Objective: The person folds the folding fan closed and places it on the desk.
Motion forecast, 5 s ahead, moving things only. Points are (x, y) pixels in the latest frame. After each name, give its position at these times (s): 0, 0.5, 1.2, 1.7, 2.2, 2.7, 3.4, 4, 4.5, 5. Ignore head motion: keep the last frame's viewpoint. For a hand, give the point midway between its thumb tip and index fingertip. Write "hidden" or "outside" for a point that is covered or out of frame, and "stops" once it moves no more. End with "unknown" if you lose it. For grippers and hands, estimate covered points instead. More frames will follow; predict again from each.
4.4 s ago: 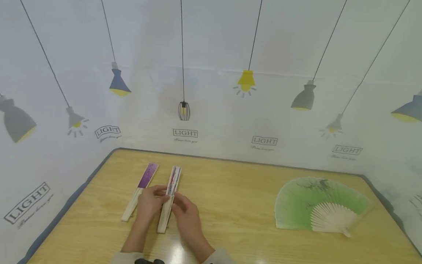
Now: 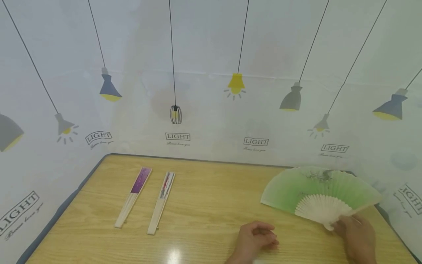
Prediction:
green folding fan: (320, 195) (307, 184) (252, 181) (248, 181) (246, 183) (244, 186) (241, 188) (239, 191) (238, 192) (237, 194)
left hand: (272, 226) (254, 211) (220, 192) (213, 191) (212, 191) (213, 190) (215, 191) (216, 191) stops
right hand: (330, 217) (314, 214) unknown

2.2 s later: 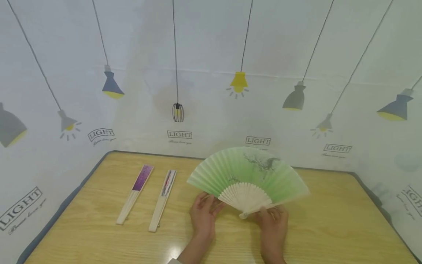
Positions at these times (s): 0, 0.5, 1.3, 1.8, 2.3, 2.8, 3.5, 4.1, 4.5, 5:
green folding fan: (248, 182) (246, 185) (243, 187) (241, 190) (239, 191) (238, 193) (237, 195) (237, 198) (236, 199) (235, 201)
left hand: (213, 189) (215, 189) (216, 189) (217, 190) (219, 190) (220, 190) (223, 191) stops
right hand: (265, 201) (262, 200) (258, 199) (255, 199) (253, 200) (251, 200) (248, 201) (245, 202) stops

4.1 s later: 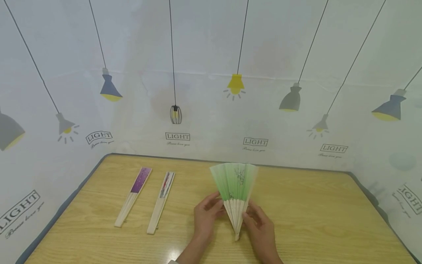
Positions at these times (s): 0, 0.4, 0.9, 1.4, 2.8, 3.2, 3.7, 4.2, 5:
green folding fan: (235, 199) (234, 200) (233, 202) (233, 204) (233, 206) stops

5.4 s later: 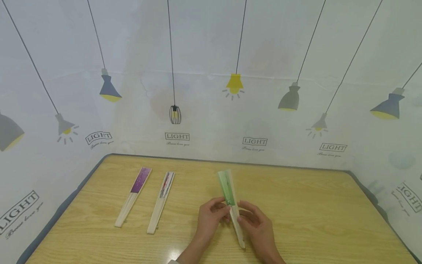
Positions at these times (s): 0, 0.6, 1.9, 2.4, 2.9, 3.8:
green folding fan: (232, 207) (229, 208) (236, 216) (232, 214) (207, 204) (188, 203)
left hand: (229, 199) (228, 200) (235, 204) (231, 202) (207, 192) (187, 195)
right hand: (238, 206) (236, 208) (241, 202) (239, 201) (213, 195) (192, 197)

